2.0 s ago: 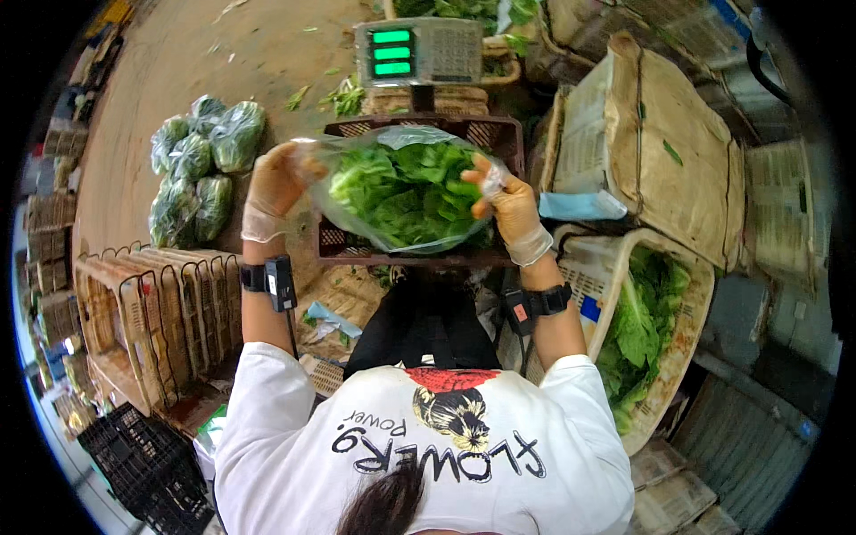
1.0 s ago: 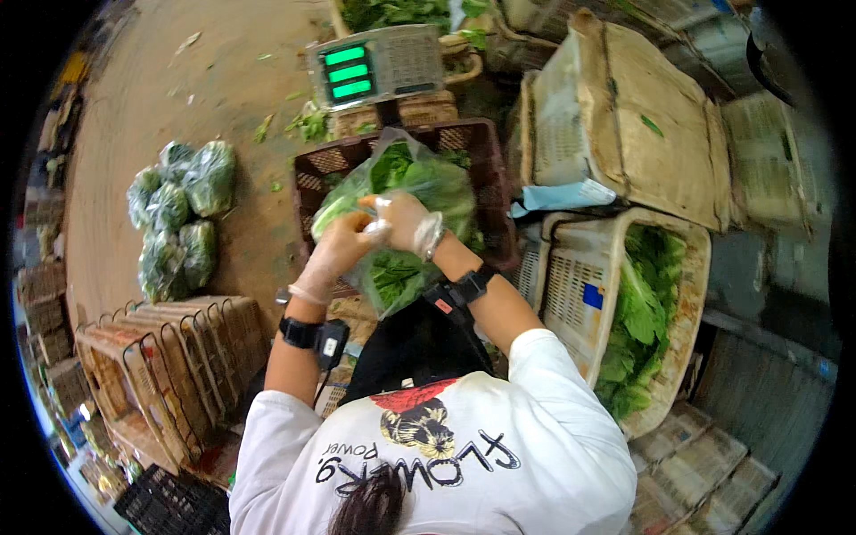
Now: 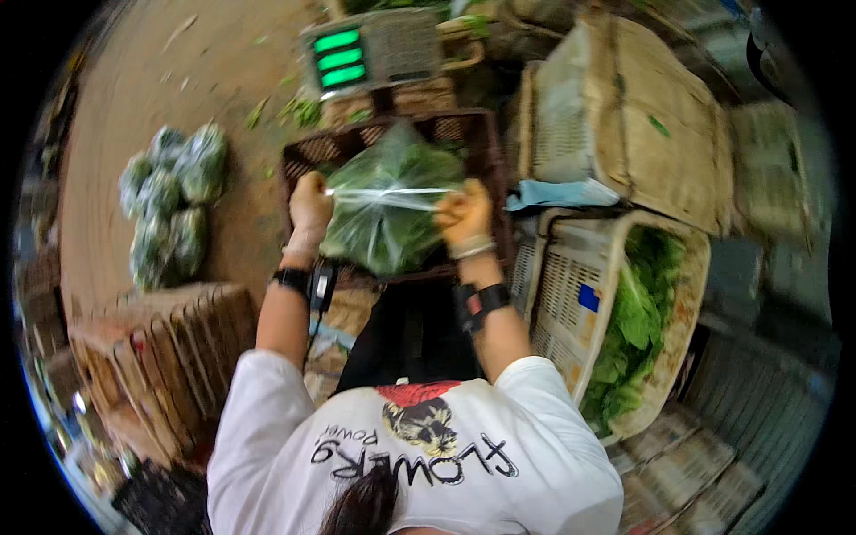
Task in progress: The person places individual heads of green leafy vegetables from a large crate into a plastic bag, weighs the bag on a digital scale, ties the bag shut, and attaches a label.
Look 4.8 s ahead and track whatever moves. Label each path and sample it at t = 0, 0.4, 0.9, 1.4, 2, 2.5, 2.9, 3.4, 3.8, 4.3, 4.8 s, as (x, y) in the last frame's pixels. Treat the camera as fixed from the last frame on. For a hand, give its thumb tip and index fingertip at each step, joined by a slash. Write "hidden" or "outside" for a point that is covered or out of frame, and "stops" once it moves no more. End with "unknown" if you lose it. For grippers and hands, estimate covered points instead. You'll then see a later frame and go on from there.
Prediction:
clear plastic bag of lettuce: (393, 203) (389, 200) (400, 192) (408, 196) (412, 190) (401, 191) (390, 182) stops
light blue label backing strip: (562, 195) (562, 195) (562, 195) (562, 195) (562, 195) (562, 195) (562, 195) (574, 196) (579, 213) (580, 244) (513, 270)
white printed label: hidden hidden hidden hidden hidden hidden (582, 193) (569, 185) (581, 191) (576, 234) (545, 305)
left hand: (323, 189)/(324, 182) (338, 174)/(337, 169) (393, 201)/(382, 162) (354, 177)/(357, 173) (362, 150)/(360, 153) (337, 154)/(340, 146) (460, 214)/(468, 191) (569, 211)/(566, 201) (596, 220)/(594, 208) (579, 264)/(579, 241) (518, 270)/(516, 266)
right hand: (472, 180)/(462, 198) (472, 173)/(459, 169) (379, 198)/(365, 190) (410, 175)/(407, 181) (438, 214)/(433, 223) (422, 211)/(415, 211) (569, 212)/(587, 208) (585, 211)/(593, 200) (616, 206)/(599, 198) (604, 230)/(605, 225) (558, 296)/(562, 295)

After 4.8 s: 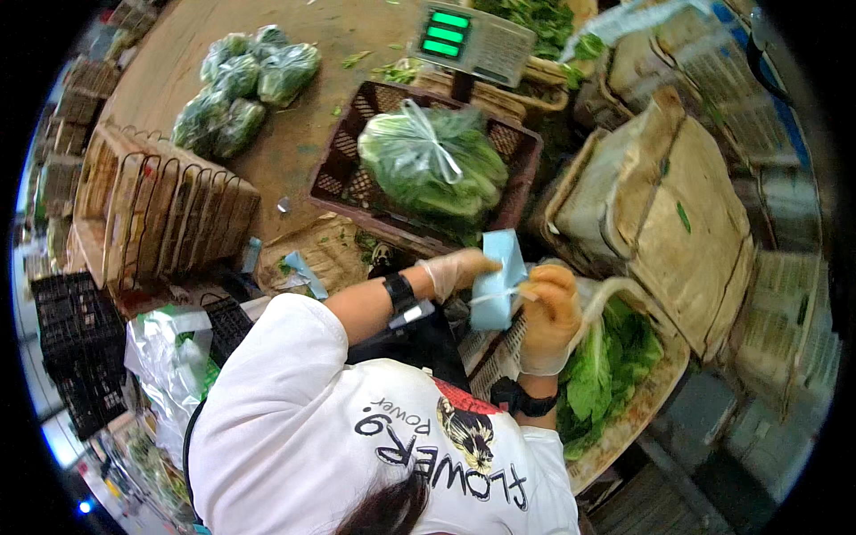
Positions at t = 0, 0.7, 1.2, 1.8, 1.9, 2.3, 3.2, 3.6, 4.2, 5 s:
light blue label backing strip: (496, 278) (419, 288) (402, 283) (497, 225) (531, 232) (557, 314) (559, 294) (563, 291) (569, 285) (568, 282)
white printed label: (508, 292) (406, 142) (402, 150) (396, 136) stops
left hand: (501, 279)/(501, 277) (420, 306)/(415, 313) (410, 287)/(407, 296) (510, 180)/(525, 207) (548, 177)/(559, 207) (587, 218)/(584, 243) (580, 257)/(578, 268) (581, 251)/(580, 239) (576, 282)/(581, 276) (576, 279)/(583, 274)
right hand: (523, 284)/(528, 282) (410, 136)/(428, 129) (399, 175)/(399, 156) (498, 291)/(477, 237) (490, 298)/(512, 261) (551, 377)/(589, 357) (588, 304)/(605, 284) (590, 302)/(602, 287) (598, 293)/(614, 277) (590, 291)/(598, 282)

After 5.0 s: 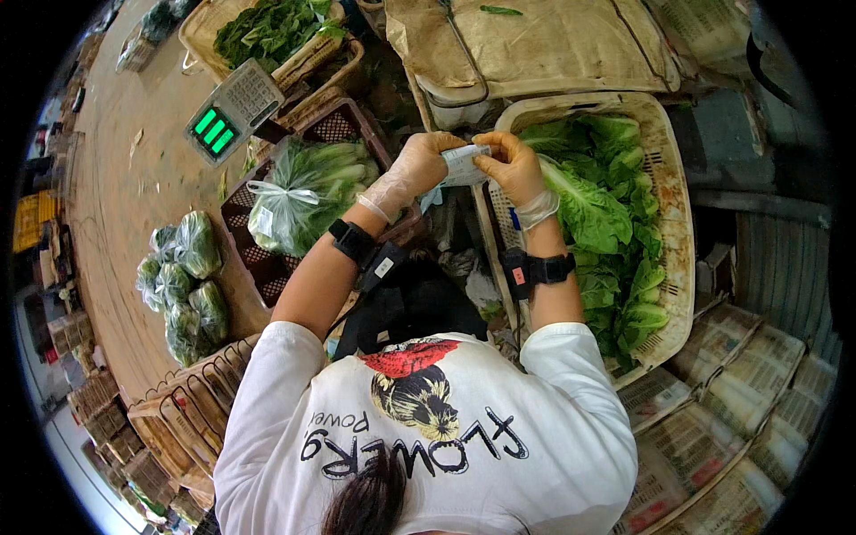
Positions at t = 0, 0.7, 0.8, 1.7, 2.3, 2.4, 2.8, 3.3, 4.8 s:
clear plastic bag of lettuce: (308, 195) (308, 195) (308, 195) (315, 198) (287, 211) (247, 230) (177, 309) (143, 302) hidden
light blue label backing strip: (459, 170) (457, 153) (458, 154) (450, 137) stops
white printed label: (261, 221) (261, 221) (261, 221) (241, 241) (225, 258) (179, 292) hidden hidden hidden
left hand: (459, 162)/(462, 151) (449, 147)/(455, 140) (448, 155)/(455, 143) (289, 211)/(278, 191) (234, 189)/(257, 207) (179, 224)/(207, 239) (110, 293)/(125, 306) (136, 318)/(142, 316) (297, 493)/(299, 497)
right hand: (477, 158)/(475, 143) (468, 102)/(471, 86) (470, 103)/(482, 74) (411, 217)/(408, 206) (382, 166)/(397, 159) (363, 154)/(366, 158) (212, 277)/(227, 276) (225, 283)/(237, 282) (214, 411)/(227, 412)

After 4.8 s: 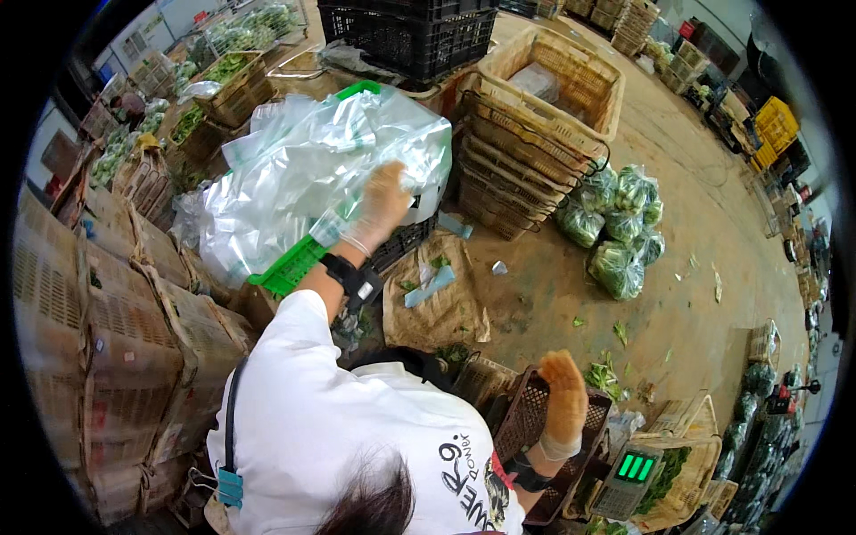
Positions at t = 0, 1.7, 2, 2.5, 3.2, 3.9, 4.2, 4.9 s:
empty clear plastic bag: (388, 154) (432, 232) (413, 246) (442, 223) (509, 313) (558, 387) (546, 393) (545, 449)
left hand: (413, 188)/(407, 181) (433, 247)/(423, 252) (403, 224)/(386, 216) (443, 243)/(453, 246) (434, 223)/(432, 235) (572, 369)/(596, 368) (598, 367)/(589, 360) (628, 437)/(657, 429)
right hand: (569, 389)/(553, 363) (503, 344)/(494, 340) (504, 394)/(500, 388) (477, 322)/(493, 314) (544, 328)/(535, 330) (580, 432)/(596, 433) (538, 425)/(535, 417) (563, 481)/(556, 470)

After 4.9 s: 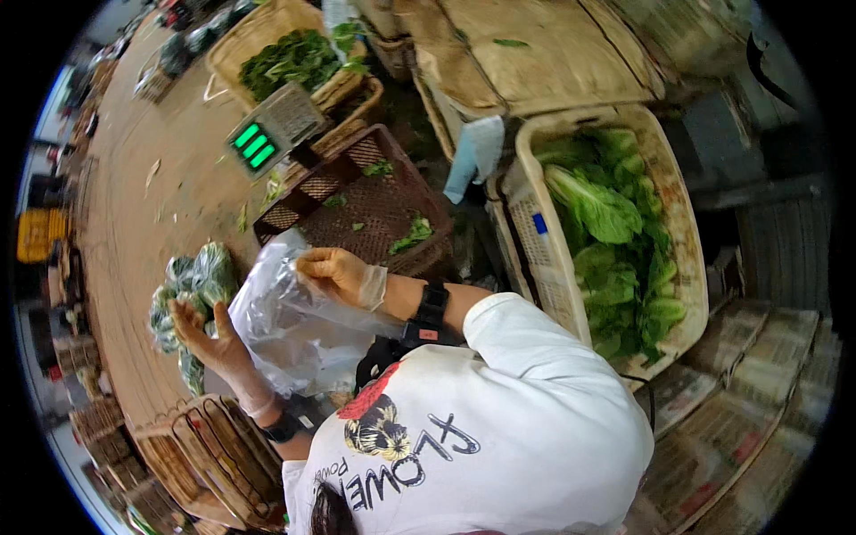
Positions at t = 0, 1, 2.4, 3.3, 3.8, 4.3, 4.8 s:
empty clear plastic bag: (297, 318) (345, 244) (354, 250) (345, 254) (326, 259) (338, 261) (336, 271)
left hand: (206, 303)/(173, 300) (306, 273)/(308, 279) (333, 261)/(337, 267) (339, 268)/(336, 266) (360, 269)/(352, 262) (304, 274)/(322, 262) (287, 282)/(300, 274)
right hand: (299, 253)/(301, 271) (296, 258)/(304, 282) (343, 243)/(343, 261) (343, 227)/(339, 241) (333, 256)/(344, 267) (346, 246)/(342, 236) (370, 260)/(378, 253)

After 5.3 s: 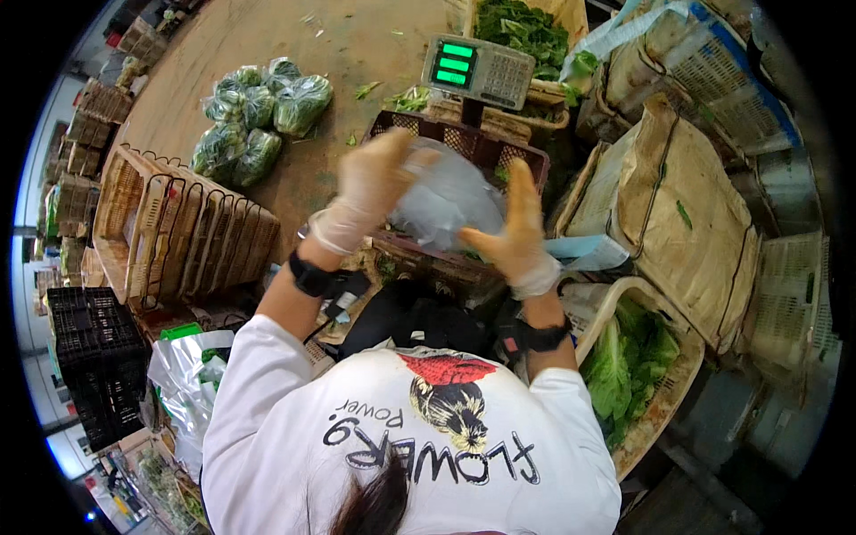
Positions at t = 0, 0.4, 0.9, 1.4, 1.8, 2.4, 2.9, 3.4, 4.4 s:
empty clear plastic bag: (441, 198) (445, 175) (428, 198) (410, 205) (435, 201) (438, 198) (448, 191) stops
head of romaine lettuce: (609, 368) (609, 368) (609, 368) (609, 368) (609, 368) (609, 368) (609, 368) (610, 374) (670, 358)
left hand: (425, 151)/(409, 150) (326, 105)/(327, 99) (342, 152)/(345, 145) (427, 204)/(429, 191) (404, 186)/(404, 180) (417, 194)/(414, 169) (435, 187)/(438, 186) (519, 277)/(523, 272) (670, 365)/(667, 349)
right hand: (466, 229)/(515, 165) (580, 194)/(579, 181) (528, 201)/(527, 201) (446, 161)/(460, 134) (475, 230)/(498, 206) (485, 182)/(488, 192) (446, 196)/(459, 180) (592, 336)/(614, 326) (652, 376)/(646, 376)

